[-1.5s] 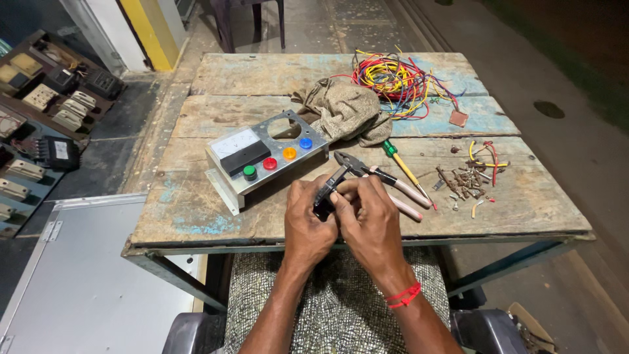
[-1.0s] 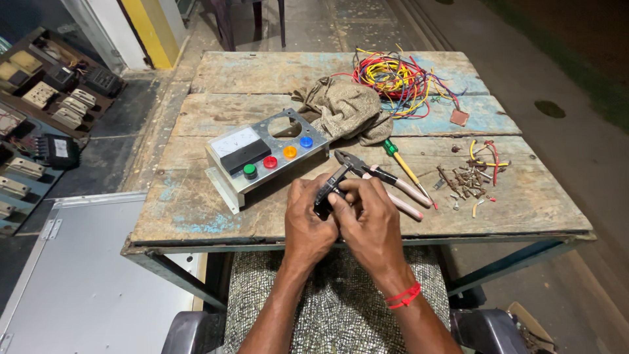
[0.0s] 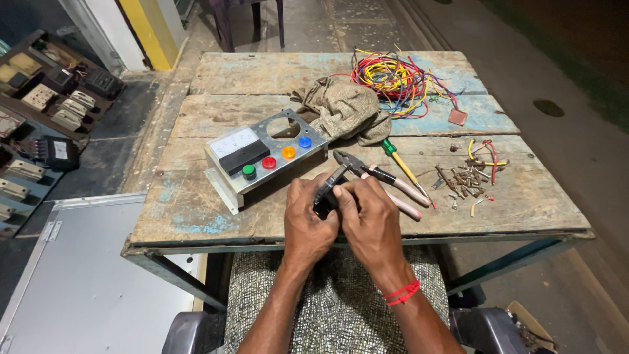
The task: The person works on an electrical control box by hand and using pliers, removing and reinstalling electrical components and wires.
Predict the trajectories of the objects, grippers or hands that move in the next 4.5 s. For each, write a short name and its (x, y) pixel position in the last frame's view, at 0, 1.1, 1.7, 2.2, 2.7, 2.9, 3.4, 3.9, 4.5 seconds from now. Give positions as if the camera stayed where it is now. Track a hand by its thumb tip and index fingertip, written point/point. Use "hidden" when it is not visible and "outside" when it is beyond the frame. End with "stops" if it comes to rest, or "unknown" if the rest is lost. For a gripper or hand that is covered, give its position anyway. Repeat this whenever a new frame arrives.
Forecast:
left hand: (332, 210)/(328, 174) (334, 201)/(327, 173) (334, 199)/(324, 175) (332, 198)/(323, 175) (331, 197)/(323, 175) (332, 203)/(323, 175) (332, 204)/(322, 176) (333, 197)/(322, 175) (336, 196)/(325, 174)
right hand: (338, 189)/(342, 191) (330, 193)/(337, 190) (326, 193)/(333, 189) (327, 193)/(335, 187) (324, 191)/(332, 186) (329, 190)/(334, 188) (326, 188)/(337, 192) (328, 193)/(334, 185) (329, 195)/(333, 187)

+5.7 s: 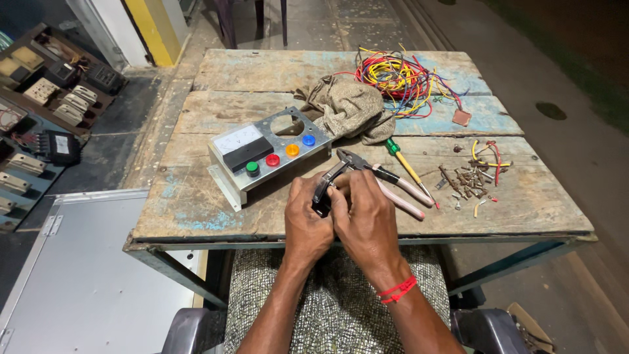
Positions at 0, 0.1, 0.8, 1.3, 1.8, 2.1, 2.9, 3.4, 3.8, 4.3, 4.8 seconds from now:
black analog meter with white dial: (324, 191) (325, 191) (325, 191) (324, 190) (324, 190) (325, 190) (325, 190) (328, 186) (339, 177) (326, 175) (327, 178)
left hand: (339, 193)/(330, 172) (338, 193)/(330, 172) (337, 195)/(328, 174) (341, 193)/(331, 172) (340, 197)/(329, 173) (340, 194)/(331, 172) (339, 199)/(331, 173) (342, 194)/(331, 169) (342, 200)/(333, 163) (333, 188)/(319, 164) (338, 189)/(328, 169)
right hand: (335, 191)/(341, 186) (334, 191)/(340, 185) (334, 190)/(338, 187) (335, 191)/(340, 188) (334, 188)/(338, 187) (334, 191)/(339, 185) (335, 191)/(336, 183) (338, 186)/(340, 176) (349, 183)/(352, 176) (366, 199)/(374, 204) (337, 181)/(345, 163)

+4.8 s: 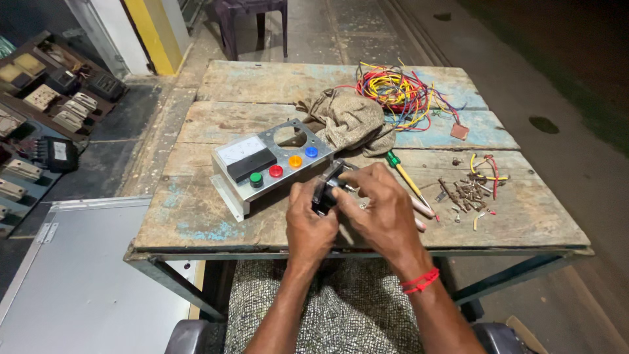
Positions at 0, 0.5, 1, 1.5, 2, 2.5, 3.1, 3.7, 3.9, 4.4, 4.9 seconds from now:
black analog meter with white dial: (327, 190) (335, 187) (344, 185) (348, 189) (350, 181) (351, 180) (346, 172) (335, 169) (333, 165) (312, 128) (295, 133)
left hand: (338, 201)/(328, 181) (335, 210)/(331, 173) (340, 209)/(337, 175) (349, 213)/(342, 178) (345, 212)/(343, 175) (347, 211)/(348, 176) (337, 206)/(346, 169) (338, 203)/(344, 173) (344, 208)/(349, 178) (288, 185)/(263, 133) (275, 179)/(261, 118)
right hand: (338, 194)/(345, 176) (341, 195)/(344, 185) (348, 194)/(355, 183) (357, 193)/(366, 180) (360, 192)/(361, 185) (367, 195)/(358, 193) (366, 203)/(362, 203) (358, 182)/(350, 185) (359, 170)/(352, 169) (320, 107)/(317, 112) (297, 109)/(300, 111)

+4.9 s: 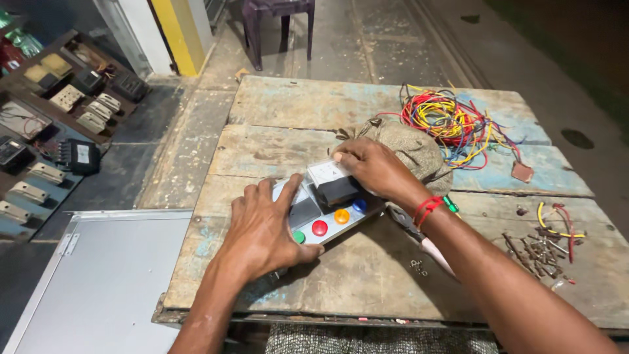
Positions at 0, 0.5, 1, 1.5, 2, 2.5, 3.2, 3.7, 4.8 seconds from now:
black analog meter with white dial: (333, 183) (333, 182) (323, 182) (333, 179) (268, 155) (307, 257) (336, 296) (338, 285) (341, 276)
metal control panel with colored lights: (311, 218) (310, 222) (303, 217) (302, 211) (267, 208) (311, 297) (337, 334) (335, 325) (340, 319)
left hand: (314, 253)/(295, 173) (318, 261)/(294, 178) (327, 216)/(296, 158) (330, 239)/(323, 162) (278, 206)/(268, 133) (263, 298)/(309, 247) (273, 337)/(346, 271) (279, 336)/(334, 276) (288, 308)/(319, 282)
right hand: (337, 157)/(338, 155) (337, 151)/(338, 150) (332, 154)/(333, 151) (365, 163)/(358, 157) (409, 208)/(402, 205) (413, 273)/(412, 264) (437, 298)/(440, 285) (435, 293)/(441, 290) (372, 302)/(381, 302)

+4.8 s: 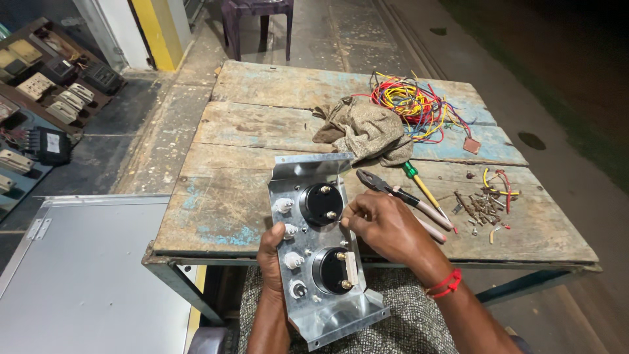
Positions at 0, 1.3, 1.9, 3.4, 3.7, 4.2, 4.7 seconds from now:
right hand: (346, 220)/(352, 223) (387, 221)/(394, 220) (342, 224)/(346, 219) (345, 230)/(349, 220) (343, 228)/(350, 222) stops

